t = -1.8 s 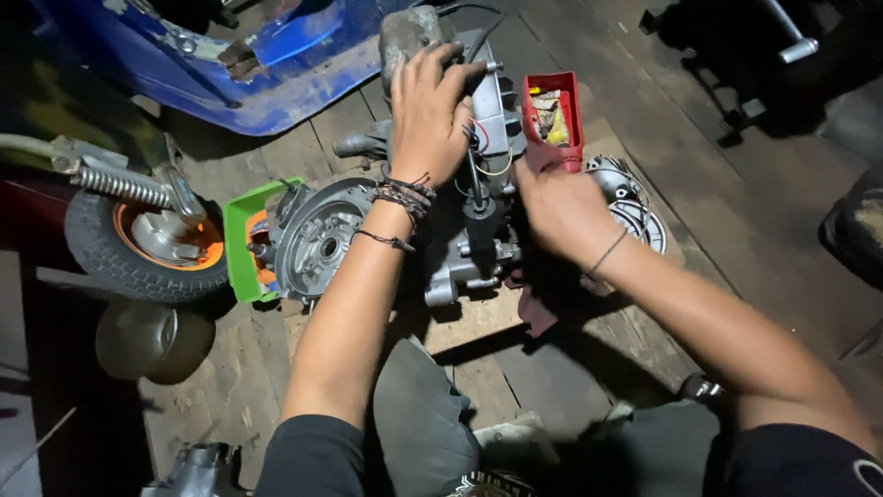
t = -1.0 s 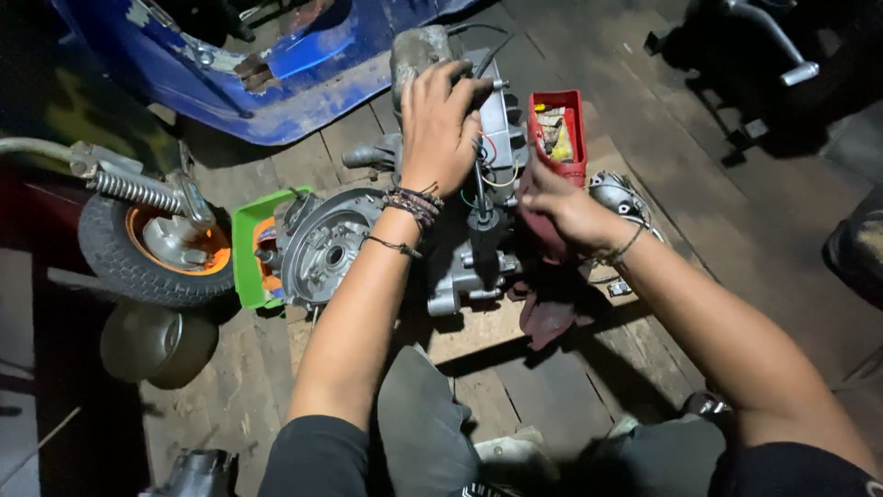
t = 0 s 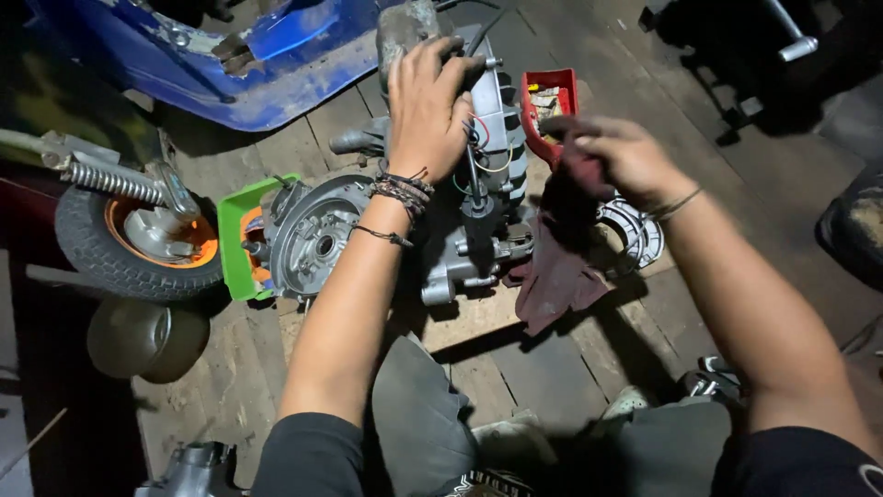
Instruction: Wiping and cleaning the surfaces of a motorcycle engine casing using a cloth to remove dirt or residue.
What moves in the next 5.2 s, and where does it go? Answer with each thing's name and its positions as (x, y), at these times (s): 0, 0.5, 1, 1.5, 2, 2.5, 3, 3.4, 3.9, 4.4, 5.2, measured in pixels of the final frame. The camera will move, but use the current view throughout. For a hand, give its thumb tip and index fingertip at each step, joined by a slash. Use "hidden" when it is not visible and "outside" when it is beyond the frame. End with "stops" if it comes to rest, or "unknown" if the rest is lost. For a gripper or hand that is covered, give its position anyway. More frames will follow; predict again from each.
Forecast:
maroon cleaning cloth: (563, 248) (548, 280) (554, 256) (547, 263) (542, 271) (551, 254) (549, 256) (541, 267) (549, 263) stops
right hand: (584, 145)/(553, 127) (549, 230)/(542, 231) (543, 169)/(511, 137) (536, 167)/(516, 133) (534, 162)/(527, 139) (565, 182)/(545, 165) (541, 144)/(540, 107) (521, 148)/(518, 115) (542, 141)/(528, 121) (532, 133)/(525, 116) (525, 129)/(525, 120)

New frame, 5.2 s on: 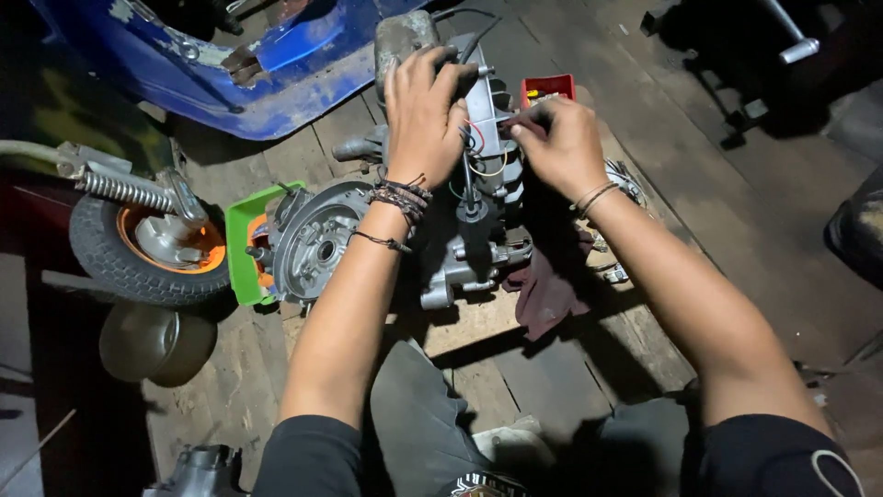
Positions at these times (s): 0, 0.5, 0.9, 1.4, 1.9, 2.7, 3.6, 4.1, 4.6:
maroon cleaning cloth: (548, 272) (544, 268) (535, 276) (540, 263) (538, 281) (535, 289) (536, 274) (544, 281) (542, 262)
left hand: (456, 107)/(468, 70) (461, 107)/(471, 68) (453, 108)/(463, 73) (458, 117)/(473, 87) (466, 115)/(475, 88) (464, 112)/(476, 81) (465, 111)/(478, 80) (460, 113)/(468, 77) (460, 109)/(468, 72)
right hand: (522, 134)/(522, 126) (514, 135)/(530, 133) (507, 127)/(519, 124) (543, 128)/(549, 126) (516, 151)/(522, 143) (517, 150)/(517, 137) (519, 158)/(513, 134) (528, 155)/(510, 130) (543, 160)/(513, 138)

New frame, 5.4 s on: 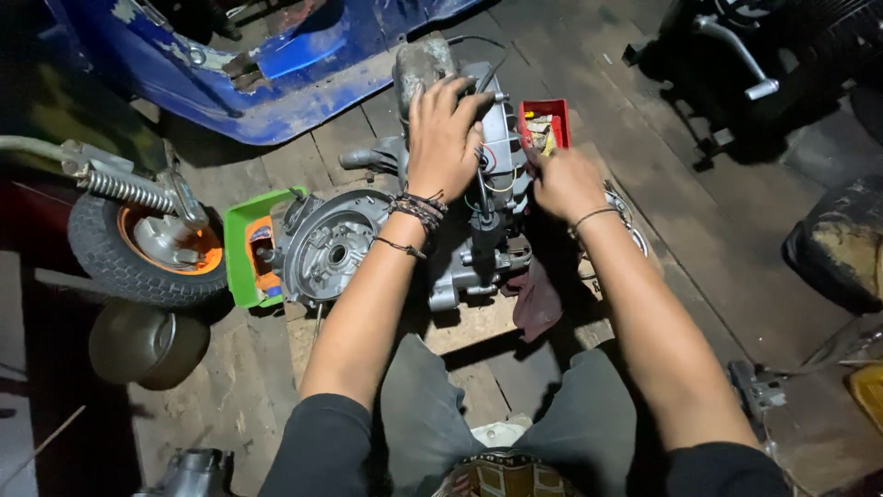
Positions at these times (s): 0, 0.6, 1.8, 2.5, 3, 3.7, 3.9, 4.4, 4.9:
maroon cleaning cloth: (538, 279) (543, 275) (541, 282) (552, 250) (537, 289) (540, 284) (541, 285) (541, 293) (553, 272)
right hand: (544, 180)/(539, 162) (536, 164)/(531, 151) (538, 163)/(527, 146) (586, 130)/(581, 100) (532, 176)/(519, 163) (519, 158)/(517, 139) (529, 169)/(523, 152) (528, 197)/(527, 187) (585, 163)/(560, 152)

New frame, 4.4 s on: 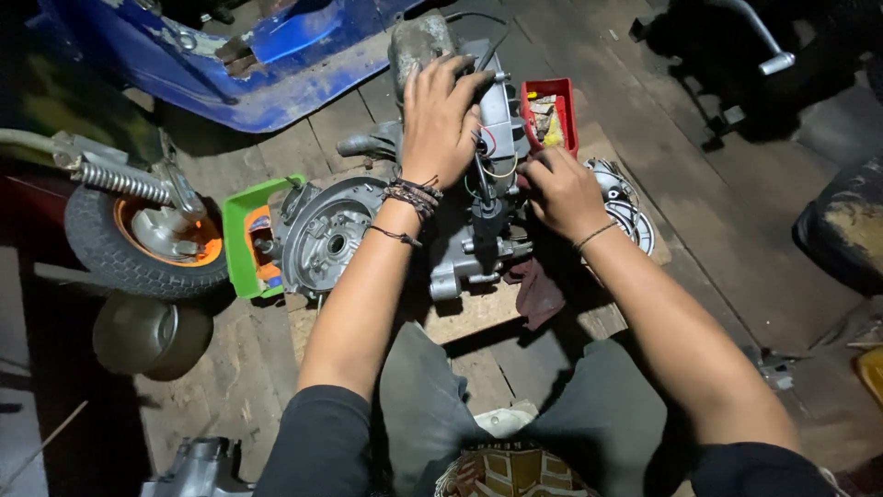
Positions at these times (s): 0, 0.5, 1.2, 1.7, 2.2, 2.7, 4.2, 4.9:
maroon cleaning cloth: (539, 279) (553, 257) (542, 263) (544, 264) (543, 271) (556, 248) (547, 289) (547, 285)
right hand: (527, 181)/(526, 170) (586, 145)/(561, 133) (526, 183)/(540, 168) (535, 169)/(542, 142) (530, 181)/(532, 171) (585, 143)/(606, 149) (534, 230)/(532, 175) (542, 213)/(524, 166)

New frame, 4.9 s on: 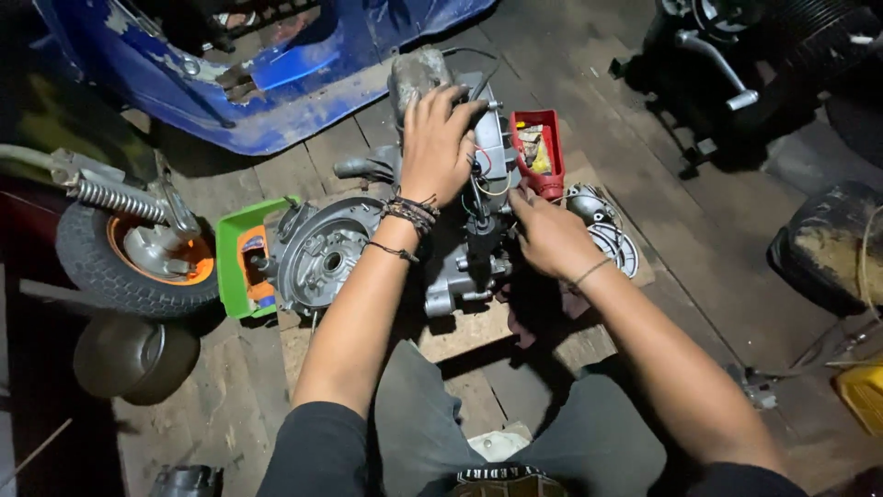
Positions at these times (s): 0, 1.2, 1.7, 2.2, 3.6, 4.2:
maroon cleaning cloth: (538, 304) (536, 303) (535, 305) (534, 296) (538, 305) (538, 284)
right hand: (532, 234)/(514, 190) (527, 221)/(528, 183) (540, 241)/(513, 220) (528, 214)/(524, 170) (535, 225)/(527, 185) (520, 195)/(522, 183)

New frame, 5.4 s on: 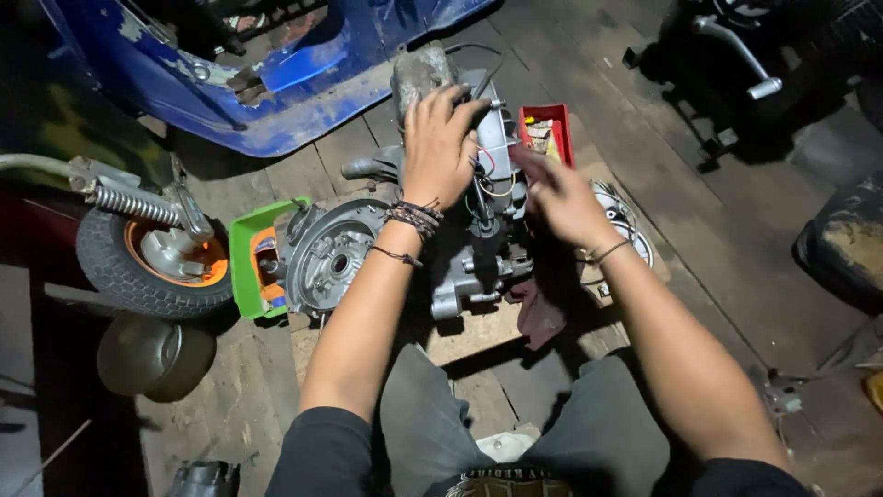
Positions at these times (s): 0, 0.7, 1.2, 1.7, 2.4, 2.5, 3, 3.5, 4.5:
right hand: (543, 197)/(520, 153) (537, 184)/(523, 152) (541, 188)/(524, 155) (543, 201)/(520, 171) (517, 179)/(523, 176) (518, 186)/(520, 174) (552, 178)/(520, 153) (549, 175)/(523, 146) (539, 175)/(528, 150)

